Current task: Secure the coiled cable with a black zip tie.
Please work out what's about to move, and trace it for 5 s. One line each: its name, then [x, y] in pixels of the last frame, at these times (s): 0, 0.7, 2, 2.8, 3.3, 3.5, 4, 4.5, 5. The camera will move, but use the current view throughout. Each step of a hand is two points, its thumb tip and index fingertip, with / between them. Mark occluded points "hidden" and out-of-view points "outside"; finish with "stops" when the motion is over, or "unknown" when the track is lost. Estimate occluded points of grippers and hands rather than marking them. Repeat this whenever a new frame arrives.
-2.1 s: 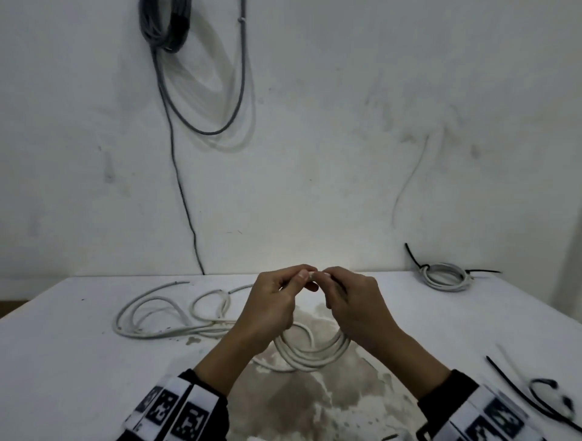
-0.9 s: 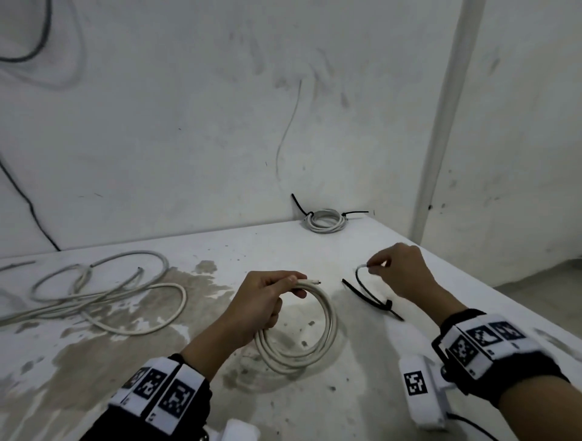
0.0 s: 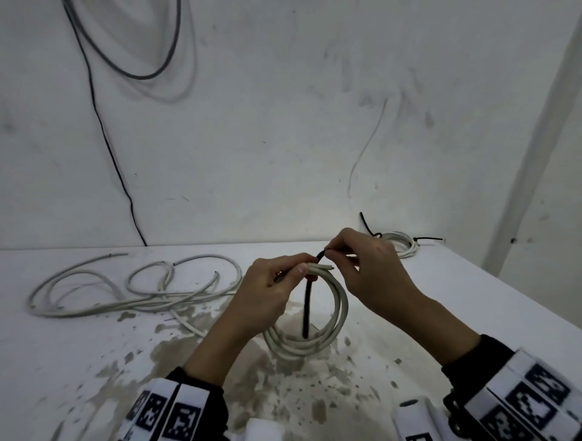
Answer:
coiled white cable: [306, 314] [301, 307] [305, 322] [306, 328] [295, 313] [292, 298] [289, 301] [289, 299] [269, 299]
black zip tie: [307, 293] [307, 291] [309, 283] [308, 273] [284, 249] [296, 253] [285, 248] [287, 248] [281, 251]
left hand: [302, 262]/[319, 259] [303, 259]/[318, 258] [296, 252]/[313, 246] [298, 261]/[318, 261] [277, 248]/[288, 245] [271, 235]/[281, 226] [283, 232]/[291, 220] [287, 232]/[301, 222] [278, 236]/[286, 221]
right hand: [329, 250]/[332, 254] [318, 245]/[324, 250] [307, 247]/[300, 243] [312, 252]/[305, 259] [285, 264]/[277, 253] [312, 228]/[301, 238] [296, 241]/[288, 257] [299, 236]/[292, 255] [287, 233]/[279, 245]

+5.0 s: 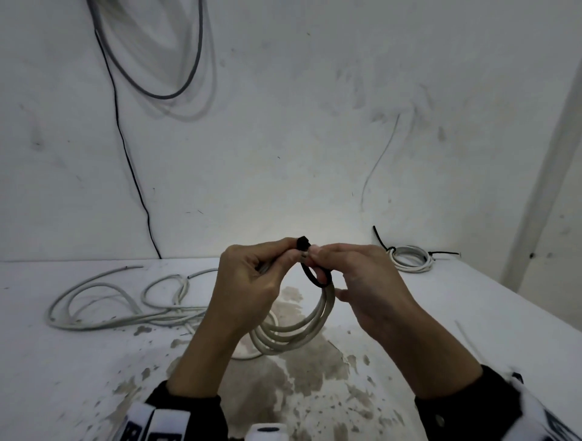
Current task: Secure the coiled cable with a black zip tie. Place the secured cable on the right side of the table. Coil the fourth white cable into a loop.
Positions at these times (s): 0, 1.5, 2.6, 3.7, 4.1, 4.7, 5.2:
coiled white cable: [293, 316] [275, 307] [243, 270] hidden hidden [368, 239] [368, 239]
black zip tie: [311, 268] [292, 225] [210, 201] hidden hidden hidden hidden
long white cable: [118, 302] [118, 302] [118, 302] [118, 302] [118, 302] [118, 302] [137, 301]
left hand: [300, 252]/[309, 237] [274, 241]/[286, 222] [210, 219]/[216, 211] unknown
right hand: [310, 249]/[302, 261] [281, 211]/[278, 221] [265, 246]/[258, 256] unknown

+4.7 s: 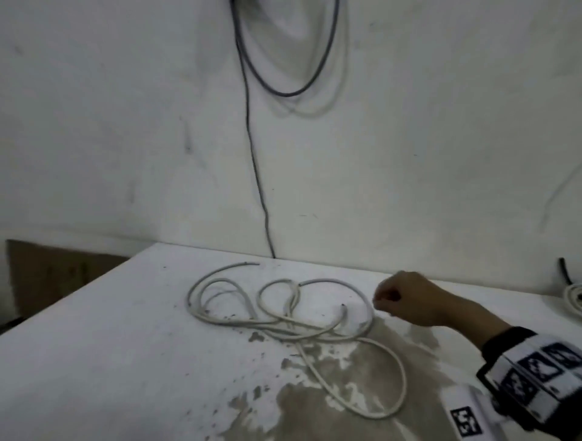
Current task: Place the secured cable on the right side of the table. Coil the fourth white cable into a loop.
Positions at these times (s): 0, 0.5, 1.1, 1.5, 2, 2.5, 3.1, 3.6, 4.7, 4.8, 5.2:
long white cable: [255, 305] [237, 292] [302, 217] [331, 237] [340, 254] [321, 220] [293, 225] [297, 245] [278, 229] [272, 220] [283, 232]

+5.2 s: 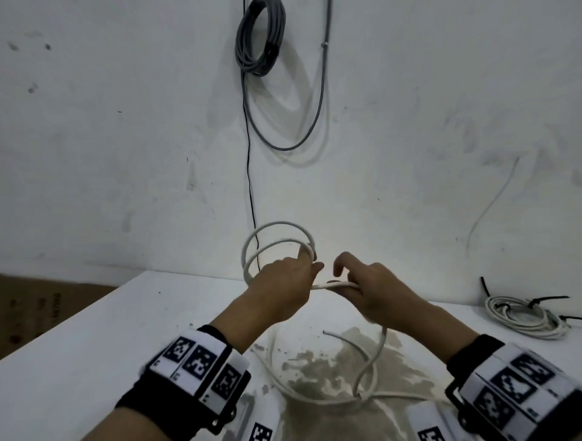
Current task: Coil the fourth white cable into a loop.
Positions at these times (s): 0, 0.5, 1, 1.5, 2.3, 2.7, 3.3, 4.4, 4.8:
long white cable: [282, 256] [276, 270] [349, 317] [322, 294] [280, 271] [269, 283] [270, 259] [312, 303] [283, 296]
left hand: [317, 265]/[309, 257] [317, 265]/[305, 293] [340, 287]/[308, 315] [300, 259]/[292, 281] [239, 240]/[238, 260] [237, 251]/[229, 272] [234, 233]/[224, 256] [331, 266]/[306, 291] [274, 250]/[255, 273]
right hand: [322, 286]/[335, 277] [333, 278]/[351, 288] [334, 285]/[323, 285] [354, 307]/[329, 286] [346, 294]/[340, 295] [377, 255]/[382, 280] [341, 309]/[360, 325] [330, 280]/[323, 258] [330, 293]/[328, 295]

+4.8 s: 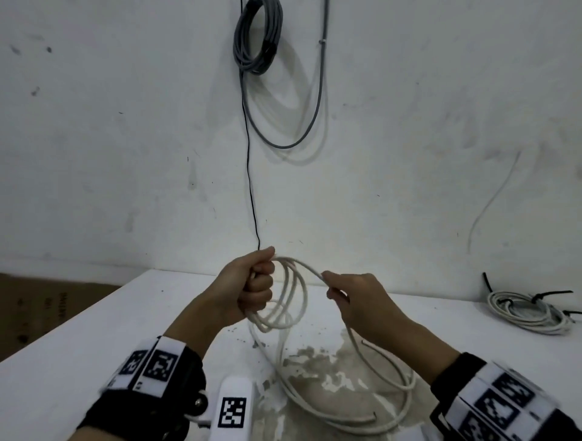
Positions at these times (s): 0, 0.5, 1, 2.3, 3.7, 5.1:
long white cable: [282, 293] [287, 297] [314, 283] [307, 280] [303, 315] [359, 312]
right hand: [329, 289]/[327, 292] [312, 263]/[300, 302] [349, 246]/[340, 288] [333, 279]/[328, 300] [324, 269]/[313, 265] [390, 267]/[381, 292]

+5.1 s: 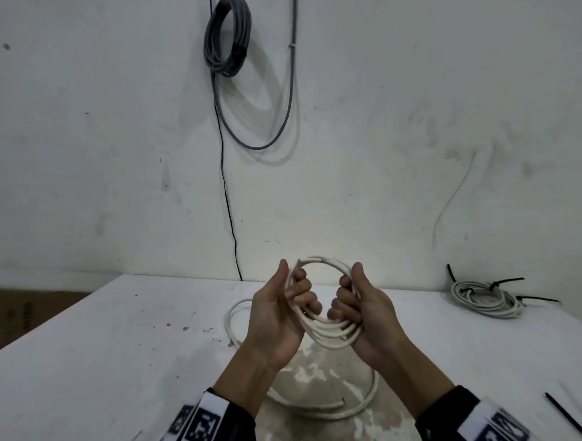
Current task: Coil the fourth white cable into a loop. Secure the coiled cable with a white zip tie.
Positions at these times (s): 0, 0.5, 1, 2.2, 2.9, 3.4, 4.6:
long white cable: [325, 303] [342, 292] [399, 342] [515, 414] [384, 330] [393, 321] [370, 318]
white zip tie: [572, 396] [572, 396] hidden outside [403, 308] [393, 299] [389, 268]
left hand: [286, 262]/[301, 275] [306, 265]/[322, 285] [385, 292]/[392, 295] [506, 347]/[527, 358] [371, 282]/[386, 280] [368, 280]/[384, 282] [359, 269]/[364, 266]
right hand: [354, 260]/[345, 283] [366, 249]/[372, 279] [403, 274]/[424, 310] [577, 353]/[575, 346] [390, 277]/[390, 273] [385, 285]/[380, 269] [396, 267]/[380, 271]

